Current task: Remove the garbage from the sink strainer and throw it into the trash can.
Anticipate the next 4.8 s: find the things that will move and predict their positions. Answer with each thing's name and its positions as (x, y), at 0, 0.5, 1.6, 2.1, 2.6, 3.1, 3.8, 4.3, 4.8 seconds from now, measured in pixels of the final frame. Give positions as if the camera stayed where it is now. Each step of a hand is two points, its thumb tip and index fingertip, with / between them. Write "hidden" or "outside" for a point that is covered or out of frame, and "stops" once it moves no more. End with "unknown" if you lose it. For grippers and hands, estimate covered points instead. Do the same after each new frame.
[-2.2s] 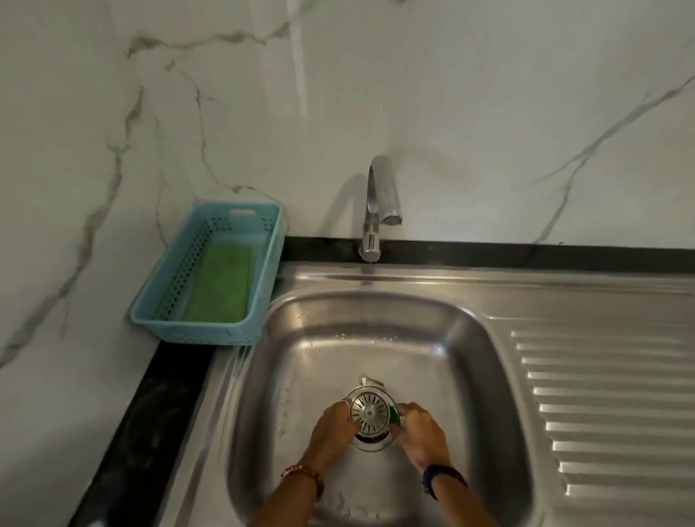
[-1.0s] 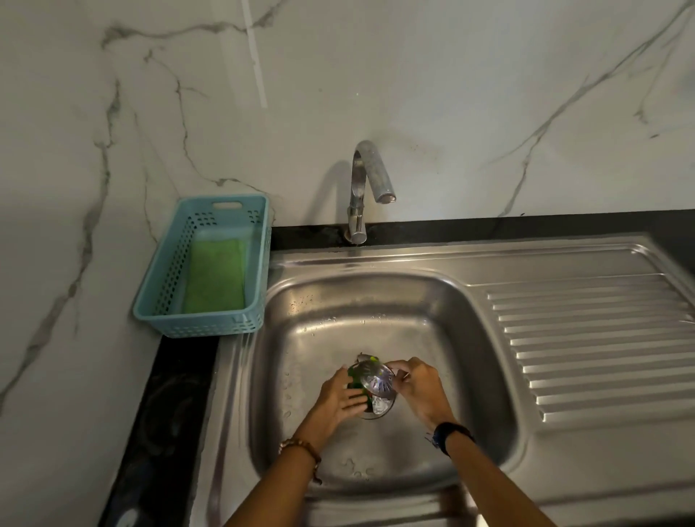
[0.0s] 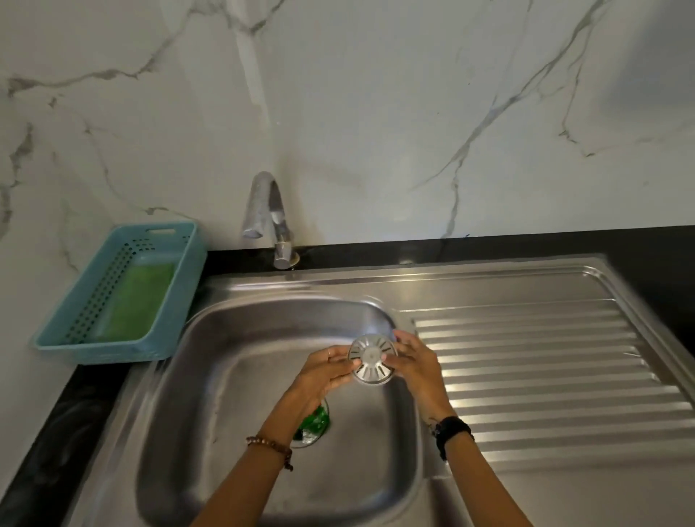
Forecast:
round metal sink strainer: (372, 358) (426, 323) stops
large crumpled green wrapper: (314, 422) (314, 422) (314, 422) (310, 416) (287, 398) (221, 484) outside outside outside
left hand: (360, 365)/(360, 351) (417, 324)/(403, 318) (286, 420)/(291, 415) (294, 412)/(294, 405) (261, 403)/(260, 399) (179, 522)/(174, 508) outside outside outside
right hand: (381, 357)/(387, 336) (442, 320)/(452, 305) (331, 399)/(325, 398) (317, 412)/(319, 410) (296, 393)/(292, 396) (223, 505)/(215, 508) outside outside outside

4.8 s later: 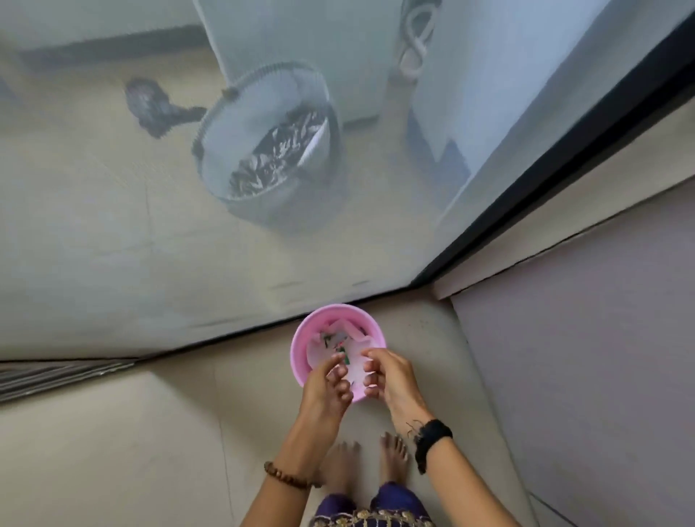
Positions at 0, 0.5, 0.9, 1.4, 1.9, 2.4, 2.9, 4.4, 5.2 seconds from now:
small green, white and pink wrapper: hidden outside outside outside outside outside (634, 390) hidden hidden

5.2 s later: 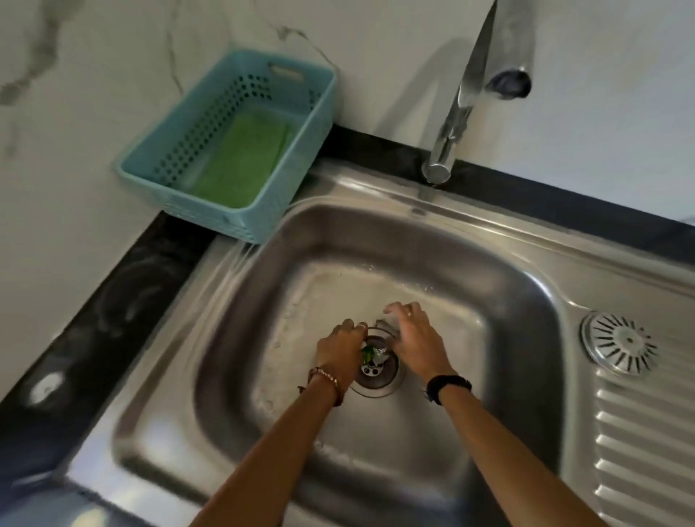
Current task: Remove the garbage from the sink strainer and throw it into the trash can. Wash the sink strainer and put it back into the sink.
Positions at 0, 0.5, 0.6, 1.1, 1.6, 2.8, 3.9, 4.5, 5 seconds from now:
small green wrapper scrap: (368, 354) (368, 354) (368, 354) (368, 354) hidden outside outside hidden hidden
silver foil scrap: (381, 355) (381, 355) (381, 355) (392, 352) (403, 349) outside outside hidden hidden
left hand: (361, 345)/(362, 332) (358, 339)/(358, 332) (351, 340)/(350, 338) (341, 351)/(343, 351) (378, 366)/(375, 351) outside outside outside unknown
right hand: (385, 333)/(385, 312) (394, 338)/(385, 336) (395, 343)/(384, 338) (392, 353)/(390, 351) (398, 344)/(403, 348) outside outside outside unknown

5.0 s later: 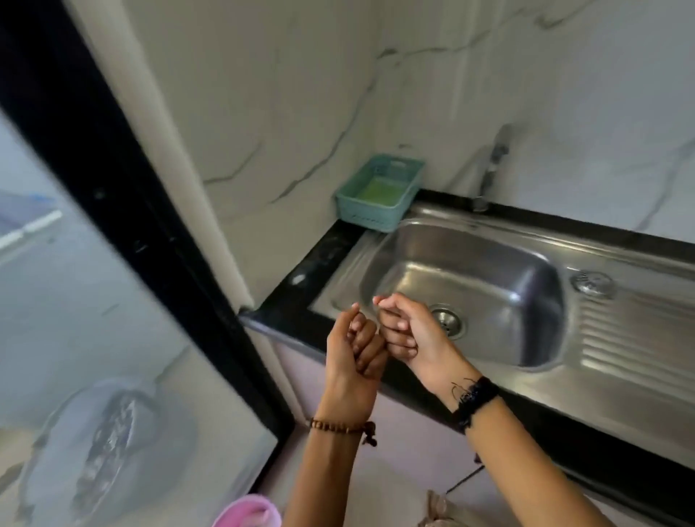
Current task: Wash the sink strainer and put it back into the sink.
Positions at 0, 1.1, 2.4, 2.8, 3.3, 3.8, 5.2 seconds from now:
round metal sink strainer: (593, 284) (590, 281) (469, 248) (466, 246) (468, 242) (469, 239) (461, 265)
left hand: (360, 308)/(356, 337) (579, 282)/(579, 279) (456, 244)/(460, 244) (452, 239)/(459, 240) (462, 233)/(467, 226) (464, 227)/(468, 231) (449, 277)/(461, 268)
right hand: (380, 303)/(376, 305) (609, 279)/(612, 279) (482, 222)/(478, 228) (473, 250)/(471, 247) (476, 257)/(468, 228) (474, 223)/(472, 232) (466, 264)/(468, 263)

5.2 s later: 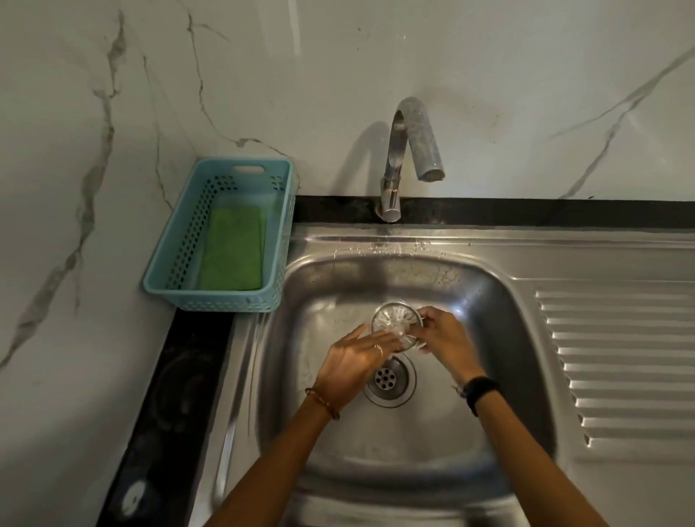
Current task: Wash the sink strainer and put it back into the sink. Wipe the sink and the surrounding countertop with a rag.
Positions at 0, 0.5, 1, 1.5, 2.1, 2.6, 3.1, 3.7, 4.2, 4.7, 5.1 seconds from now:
round metal sink strainer: (396, 325) (403, 358) (393, 377) (385, 376) stops
green cleaning rag: (233, 248) (233, 248) (233, 248) (233, 248) (233, 248) (232, 236) (229, 235) (301, 267) (391, 350) (392, 272) (317, 238)
left hand: (389, 358)/(402, 340) (358, 407)/(355, 352) (345, 431)/(346, 370) (344, 430)/(346, 369) (315, 313)/(327, 288) (221, 265)/(210, 237) (242, 257)/(180, 224) (267, 236)/(308, 237) (352, 311)/(372, 317) (276, 280)/(257, 265) (271, 267)/(260, 288)
right hand: (405, 326)/(405, 322) (412, 356)/(411, 348) (411, 376)/(411, 370) (399, 383)/(397, 376) (343, 314)/(334, 307) (252, 233)/(244, 233) (211, 232)/(234, 203) (295, 241)/(317, 198) (420, 354)/(410, 350) (382, 275)/(367, 264) (269, 256)/(280, 234)

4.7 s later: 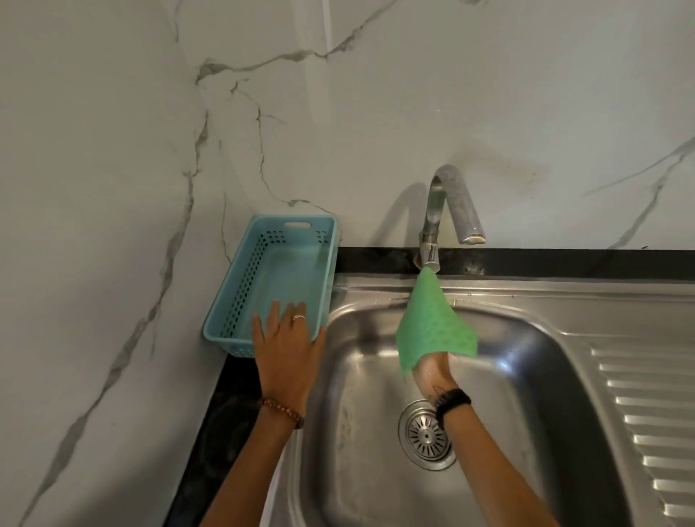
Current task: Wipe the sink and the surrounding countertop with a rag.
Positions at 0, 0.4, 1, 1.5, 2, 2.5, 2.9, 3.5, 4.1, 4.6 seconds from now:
green cleaning rag: (432, 324) (359, 288) (346, 301) (389, 308) (495, 303) (400, 291) (529, 299) (429, 304) (576, 319) (677, 337)
left hand: (320, 330)/(303, 315) (317, 319)/(307, 339) (319, 319)/(310, 336) (321, 327)/(310, 311) (409, 330)/(395, 290) (364, 328)/(364, 287) (365, 328)/(362, 283) (369, 323)/(361, 282) (413, 338)/(398, 292) (560, 346)/(515, 275)
right hand: (423, 327)/(408, 315) (313, 305)/(323, 284) (309, 326)/(307, 300) (394, 317)/(390, 290) (488, 309)/(502, 288) (405, 297)/(395, 270) (528, 300)/(526, 281) (421, 307)/(420, 284) (612, 312)/(597, 303) outside

